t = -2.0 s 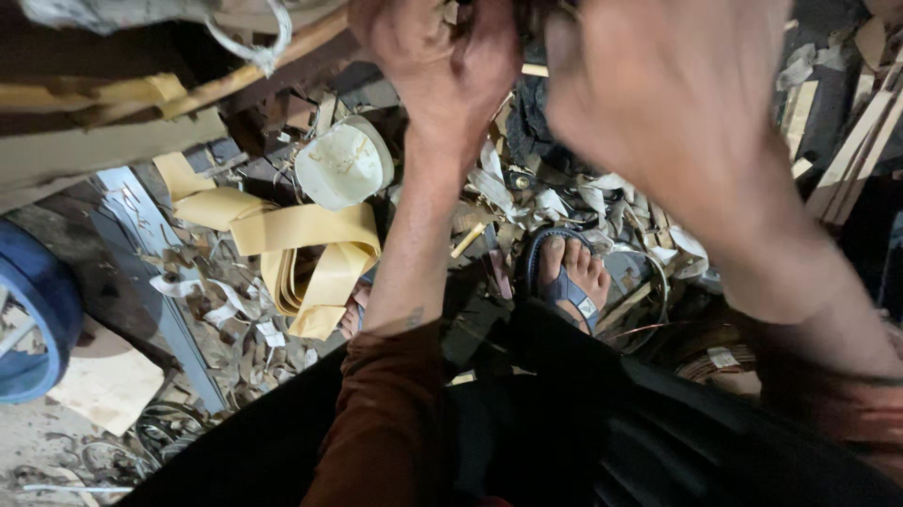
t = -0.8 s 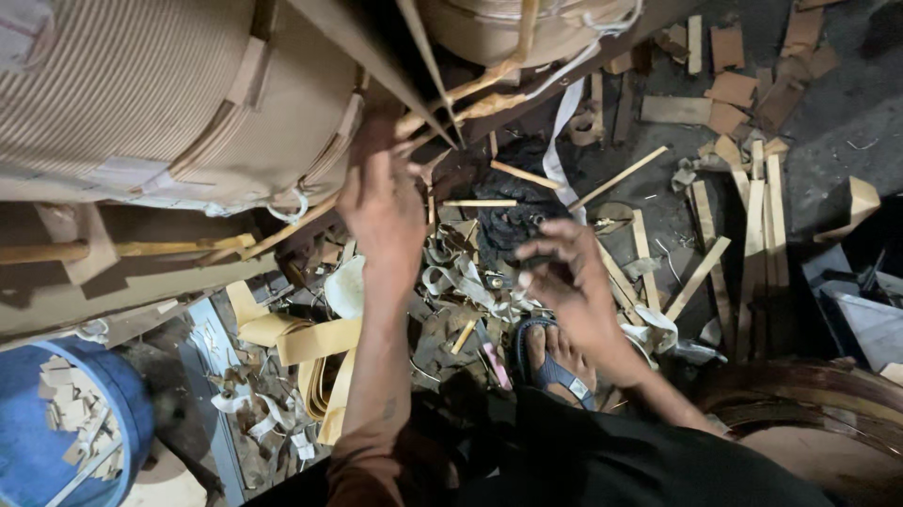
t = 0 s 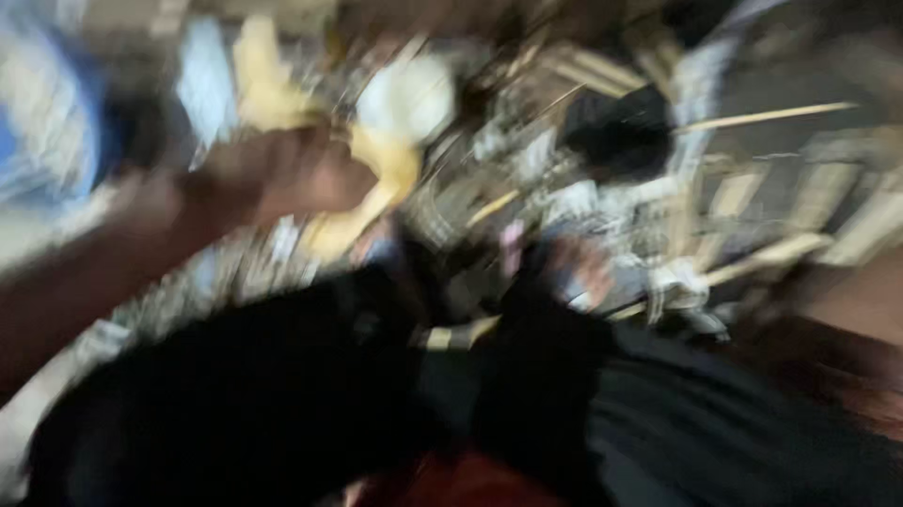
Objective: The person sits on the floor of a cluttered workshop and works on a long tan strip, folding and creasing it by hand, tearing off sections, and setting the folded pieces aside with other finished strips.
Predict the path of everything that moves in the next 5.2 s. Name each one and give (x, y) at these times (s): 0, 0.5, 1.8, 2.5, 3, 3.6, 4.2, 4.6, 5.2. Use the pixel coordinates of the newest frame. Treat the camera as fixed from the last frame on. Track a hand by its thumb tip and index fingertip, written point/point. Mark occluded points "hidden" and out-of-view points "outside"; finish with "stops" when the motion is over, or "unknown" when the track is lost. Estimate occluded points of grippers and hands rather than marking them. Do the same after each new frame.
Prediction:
short tan paper strip: hidden hidden (559, 159) (675, 161) (606, 171) (617, 162) (578, 154) (599, 160) (573, 139)
loose coil of tan paper tape: (360, 176) (360, 176) (319, 164) (335, 165) stops
left hand: (354, 177)/(353, 166) (271, 171)/(257, 155) (420, 206)/(426, 188) (430, 205)/(437, 189) (501, 253)/(507, 214) (497, 179)/(511, 162) (457, 141)/(470, 128) (475, 135)/(475, 131) (559, 117)/(580, 56)

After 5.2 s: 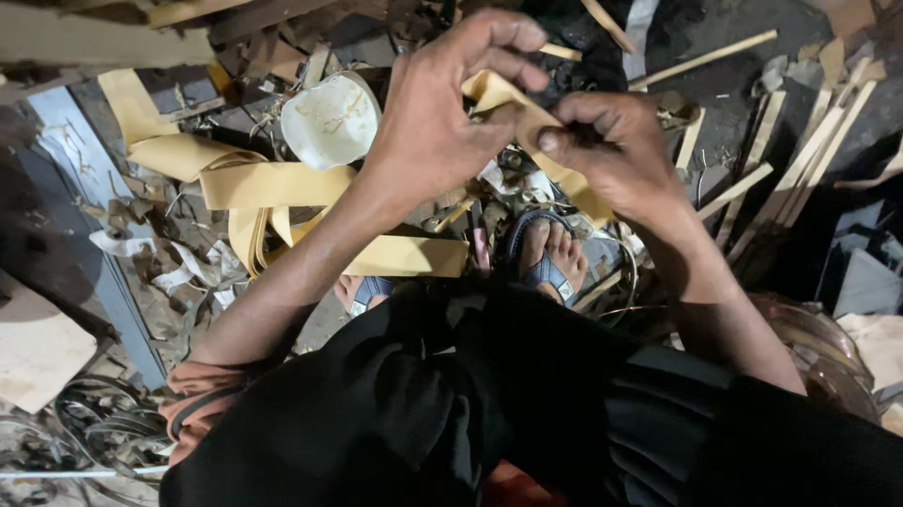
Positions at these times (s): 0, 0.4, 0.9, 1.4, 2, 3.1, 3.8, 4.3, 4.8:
short tan paper strip: (533, 130) (532, 157) (510, 138) (428, 126) (378, 200) (328, 268) (239, 169) (209, 258) (132, 144)
left hand: (518, 112)/(529, 42) (522, 108)/(508, 103) (494, 82)/(487, 101) (402, 65)/(392, 106) (378, 196)/(365, 179) (294, 206)/(281, 214) (195, 143)/(187, 117) (133, 60)/(118, 11) outside
right hand: (541, 148)/(542, 144) (528, 156)/(531, 148) (523, 186)/(538, 186) (565, 232)/(577, 198) (419, 226)/(412, 209) (380, 149)/(354, 104) (269, 172)/(260, 150) (224, 127)/(207, 99) (151, 66)/(133, 55)

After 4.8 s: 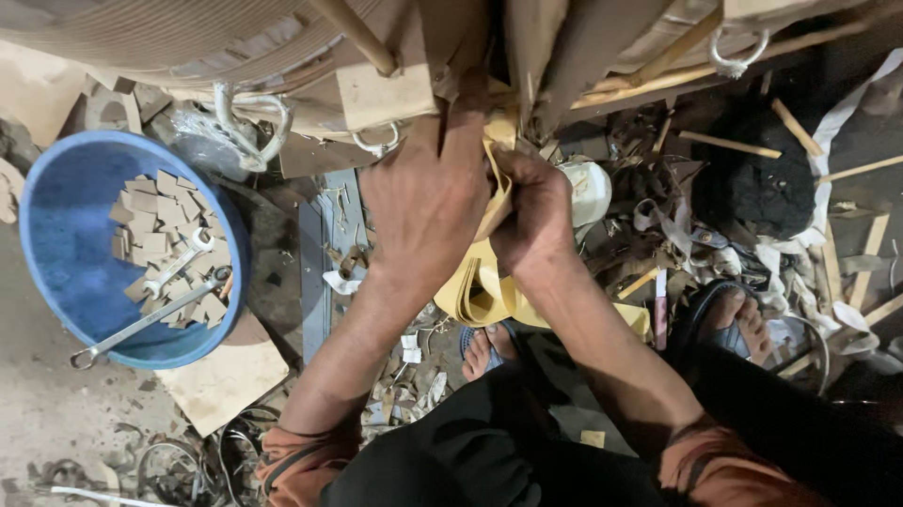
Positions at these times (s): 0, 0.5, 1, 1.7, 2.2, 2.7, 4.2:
short tan paper strip: (495, 197) (361, 203) (490, 211) (518, 190) (601, 232) hidden (557, 135)
left hand: (459, 140)/(465, 104) (474, 126)/(472, 89) (498, 99)/(487, 65) (506, 128)/(487, 79) (523, 138)/(514, 100) unknown
right hand: (501, 151)/(495, 144) (491, 137)/(477, 129) (504, 145)/(494, 130) (527, 129)/(516, 144) (589, 158)/(565, 162) (604, 137)/(586, 102) (672, 71)/(663, 53)

